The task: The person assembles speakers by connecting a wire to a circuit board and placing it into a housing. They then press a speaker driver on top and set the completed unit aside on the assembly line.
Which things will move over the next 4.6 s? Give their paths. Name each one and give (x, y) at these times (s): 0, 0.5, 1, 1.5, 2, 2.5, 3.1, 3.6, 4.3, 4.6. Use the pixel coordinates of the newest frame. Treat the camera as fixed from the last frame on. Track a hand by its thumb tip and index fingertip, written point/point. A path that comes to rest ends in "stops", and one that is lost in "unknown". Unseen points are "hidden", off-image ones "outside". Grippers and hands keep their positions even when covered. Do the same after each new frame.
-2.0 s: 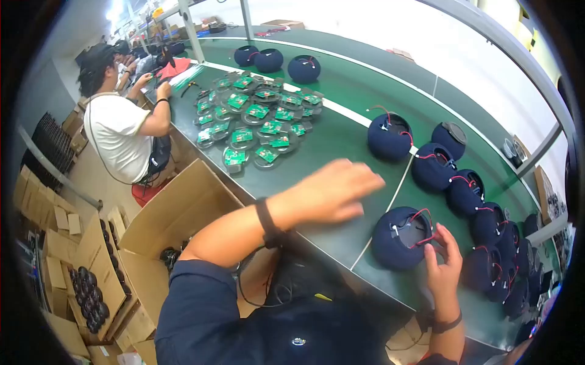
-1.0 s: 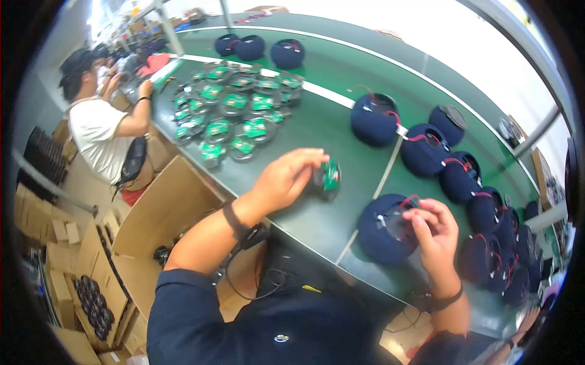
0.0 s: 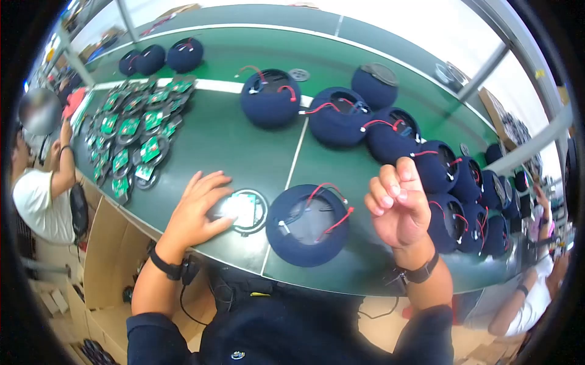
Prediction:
round cover with green circuit board: (244, 211) (237, 210) (222, 204) (272, 212) (299, 217) (303, 217) (309, 222) (268, 227) (272, 221) (274, 208)
left hand: (229, 218)/(227, 192) (233, 217)/(226, 178) (221, 219)/(204, 179) (261, 225)/(239, 180) (284, 238)/(263, 193) (291, 236)/(269, 190) (297, 241)/(279, 196) (252, 237)/(227, 201) (258, 227)/(239, 191) (258, 212)/(243, 171)
right hand: (403, 193)/(404, 177) (352, 215)/(358, 216) (328, 214)/(342, 199) (328, 223)/(330, 214) (329, 242)/(329, 234) (333, 244)/(330, 235) (341, 239)/(342, 236) (345, 184)/(332, 192) (347, 214)/(338, 207) (341, 220)/(337, 215)

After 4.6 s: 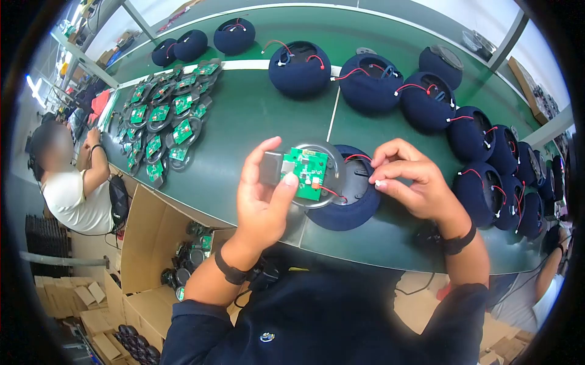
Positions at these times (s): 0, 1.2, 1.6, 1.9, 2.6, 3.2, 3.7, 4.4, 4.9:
round cover with green circuit board: (309, 173) (323, 175) (330, 179) (331, 179) (333, 177) (334, 181) (337, 182) (326, 160) (323, 160)
left hand: (293, 179)/(276, 139) (313, 191)/(287, 147) (320, 196)/(290, 153) (323, 197)/(292, 153) (325, 197)/(297, 161) (327, 196)/(306, 156) (330, 195)/(310, 157) (317, 167)/(297, 128) (313, 168)/(291, 129)
right hand: (379, 186)/(374, 180) (363, 186)/(365, 181) (358, 186)/(361, 184) (359, 187)/(360, 186) (359, 184)/(357, 186) (360, 193)/(362, 184) (360, 192)/(360, 186) (406, 126)/(393, 134) (423, 126)/(385, 114)

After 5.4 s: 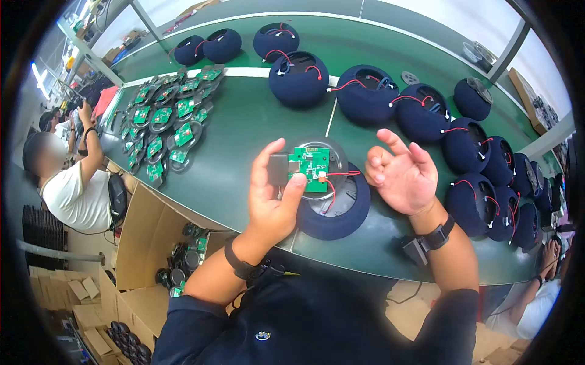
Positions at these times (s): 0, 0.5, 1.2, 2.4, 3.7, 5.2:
round cover with green circuit board: (313, 169) (312, 168) (312, 168) (315, 167) (330, 174) (341, 193)
left hand: (302, 178)/(281, 139) (301, 177)/(280, 140) (302, 174)/(279, 137) (299, 168)/(288, 137) (320, 189)/(319, 144) (338, 174)/(334, 167)
right hand: (417, 142)/(376, 128) (432, 174)/(419, 209) outside (450, 141)/(425, 130) (348, 186)/(350, 145) (325, 229)/(356, 143)

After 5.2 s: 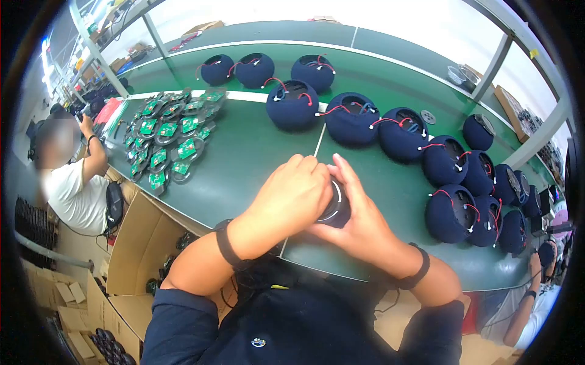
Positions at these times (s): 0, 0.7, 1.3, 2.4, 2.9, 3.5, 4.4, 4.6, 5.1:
navy round speaker housing: (322, 208) (318, 207) (316, 209) (454, 128) (449, 96) (433, 107) (437, 102) stops
round cover with green circuit board: (324, 199) (330, 199) (325, 201) (466, 108) (454, 82) (439, 95) (445, 92) stops
navy round speaker housing: (313, 73) (313, 73) (313, 73) (313, 73) (313, 73) (349, 64) (328, 146) (327, 181) (334, 181)
navy round speaker housing: (254, 70) (254, 70) (254, 70) (254, 70) (254, 70) (254, 70) (254, 70) (254, 70) (290, 69)
left hand: (323, 183)/(318, 177) (320, 189)/(323, 179) (320, 190)/(325, 178) (380, 83)/(381, 83) (374, 77)/(367, 76) (333, 93)/(331, 77) (309, 185)/(324, 157) (309, 206)/(331, 177) (278, 84)/(284, 68)
right hand: (311, 230)/(337, 157) (310, 228)/(337, 158) (310, 229)/(334, 167) (449, 141)/(471, 112) (440, 92)/(459, 83) (428, 112)/(444, 100) (343, 214)/(384, 144) (344, 226)/(370, 166) (349, 233)/(371, 169)

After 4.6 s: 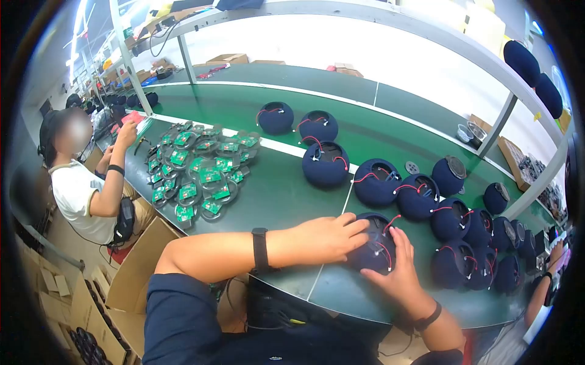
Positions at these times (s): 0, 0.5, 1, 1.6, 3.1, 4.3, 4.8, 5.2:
navy round speaker housing: (370, 245) (364, 247) (363, 246) (363, 248) (363, 241) (347, 252) (350, 259) (349, 263)
navy round speaker housing: (318, 129) (324, 128) (291, 138) (283, 148) stops
navy round speaker housing: (275, 118) (275, 118) (275, 118) (286, 119) (289, 189) stops
round cover with green circuit board: hidden hidden hidden hidden hidden (204, 189) (265, 250) (275, 256)
left hand: (341, 259)/(363, 236) (312, 140)/(318, 125) (276, 150)/(285, 132) (293, 122)/(281, 113) (276, 213)/(281, 193) (222, 188)/(213, 171) (278, 259)/(261, 228) (277, 250)/(266, 227)
right hand: (365, 276)/(394, 228) (367, 282)/(391, 229) (366, 280)/(391, 228) (367, 281)/(390, 230) (368, 275)/(392, 228) (345, 272)/(340, 264) (354, 278)/(350, 273) (350, 283)/(343, 277)

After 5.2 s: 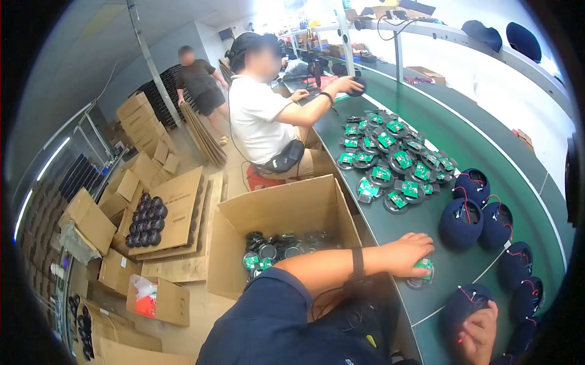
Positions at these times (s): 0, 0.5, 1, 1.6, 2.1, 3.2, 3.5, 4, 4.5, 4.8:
round cover with green circuit board: (420, 272) (449, 279) (474, 293) (480, 303) (481, 303) (481, 302) (467, 338) (461, 342) stops
left hand: (425, 268)/(432, 243) (451, 263)/(455, 249) (469, 293)/(478, 267) (473, 304)/(485, 279) (474, 303)/(488, 278) (476, 303)/(487, 279) (447, 344)/(465, 340) (444, 347)/(458, 344) (443, 344)/(459, 340) (442, 343)/(459, 338)
right hand: (465, 326)/(466, 318) (478, 317)/(480, 308) (480, 317)/(478, 316) (481, 321)/(480, 319) (480, 319)/(481, 318) (480, 316)/(481, 316) (500, 306)/(500, 298) (471, 319)/(474, 306) (477, 298)/(482, 286) (469, 299)/(472, 293)

